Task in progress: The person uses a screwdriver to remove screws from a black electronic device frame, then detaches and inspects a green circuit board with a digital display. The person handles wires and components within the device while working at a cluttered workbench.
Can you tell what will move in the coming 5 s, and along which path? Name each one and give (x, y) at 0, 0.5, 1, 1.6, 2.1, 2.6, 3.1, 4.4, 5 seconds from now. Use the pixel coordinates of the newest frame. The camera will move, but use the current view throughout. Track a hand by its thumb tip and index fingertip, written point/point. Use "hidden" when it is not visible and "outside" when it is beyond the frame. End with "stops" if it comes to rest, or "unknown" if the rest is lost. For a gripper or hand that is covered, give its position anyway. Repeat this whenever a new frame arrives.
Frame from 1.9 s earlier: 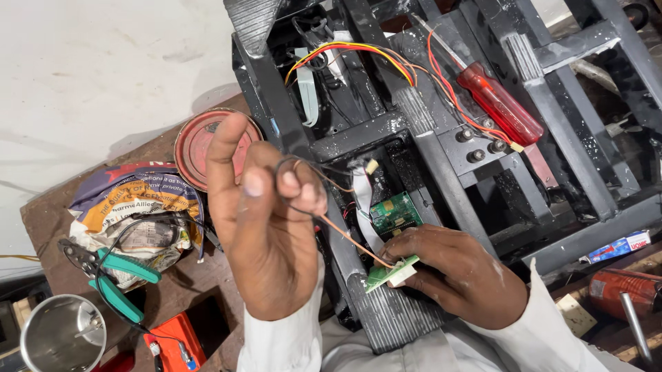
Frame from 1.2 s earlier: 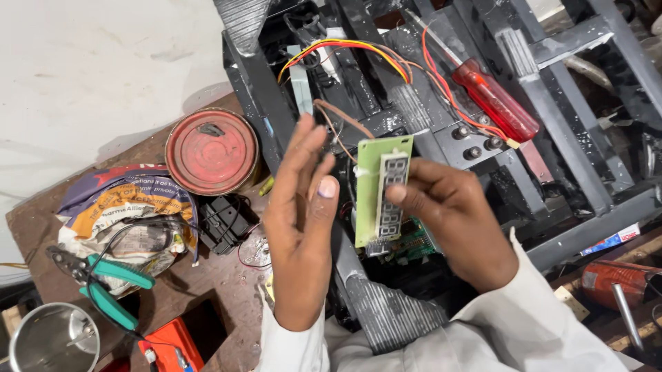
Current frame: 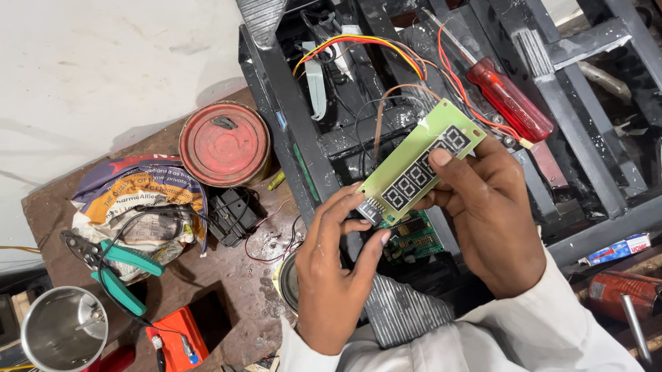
green circuit board with digital display: (419, 163) (427, 173) (429, 178) (431, 179) (433, 181) (433, 180) (437, 178) (542, 177) (503, 205)
grey ribbon cable: (368, 212) (368, 219) (372, 220) (374, 222) (374, 222) (373, 223) (374, 222) (371, 224) (345, 245)
left hand: (382, 234)/(359, 198) (372, 233)/(357, 200) (378, 233)/(359, 202) (379, 236)/(362, 204) (380, 237)/(361, 206) (376, 238)/(361, 206) (374, 237)/(363, 204) (362, 240)/(342, 201) (287, 242)/(346, 207)
right hand: (444, 154)/(435, 140) (400, 174)/(377, 171) (408, 160)/(393, 175) (416, 152)/(409, 172) (416, 152)/(413, 173) (416, 154)/(413, 172) (418, 150)/(417, 166) (504, 173)/(494, 171) (488, 195)/(455, 176)

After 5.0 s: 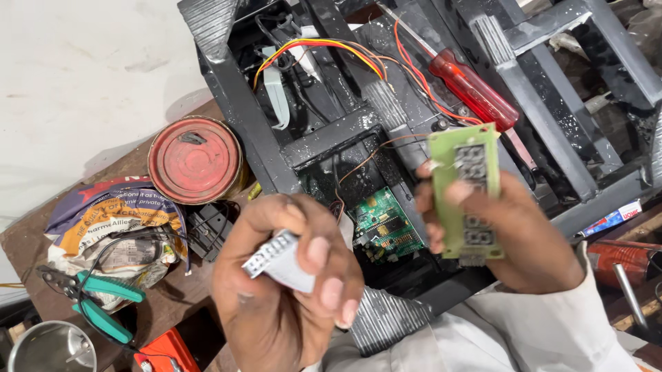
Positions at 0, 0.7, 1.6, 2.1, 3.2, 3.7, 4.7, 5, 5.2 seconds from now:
green circuit board with digital display: (467, 193) (417, 188) (405, 188) (390, 205) outside (596, 195) outside (566, 206) (526, 183)
grey ribbon cable: (290, 267) (354, 141) (354, 153) (336, 179) outside (472, 137) (432, 191) (443, 167) (434, 176)
left hand: (223, 275)/(290, 226) (331, 201)/(329, 178) (353, 225)/(340, 223) (348, 223)/(338, 213) (381, 210)/(376, 188) (484, 218)/(468, 198) (440, 235)/(455, 221) (432, 206)/(457, 182) (519, 229)/(495, 210)
right hand: (449, 187)/(419, 168) (384, 184)/(379, 181) (381, 201)/(384, 167) (386, 224)/(383, 196) (658, 193)/(654, 150) (548, 204)/(522, 171) outside/(625, 137) (583, 193)/(561, 129) (579, 160)/(530, 124)

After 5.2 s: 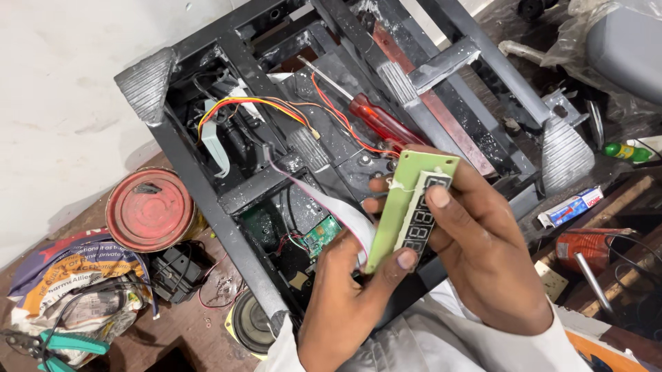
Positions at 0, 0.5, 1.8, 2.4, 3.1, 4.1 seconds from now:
green circuit board with digital display: (411, 212) (376, 206) (454, 197) (495, 162) (395, 214) (375, 208)
grey ribbon cable: (339, 212) (322, 200) (301, 208) (296, 206) (303, 204) (291, 212)
left hand: (408, 254)/(399, 235) (359, 231)/(377, 237) (320, 259)/(359, 253) (319, 254)/(357, 252) (326, 245)/(359, 227) (340, 240)/(363, 226)
right hand: (439, 192)/(408, 160) (400, 175)/(411, 140) (507, 209)/(442, 149) (572, 174)/(431, 160) (381, 271)/(446, 157) (392, 265)/(440, 201)

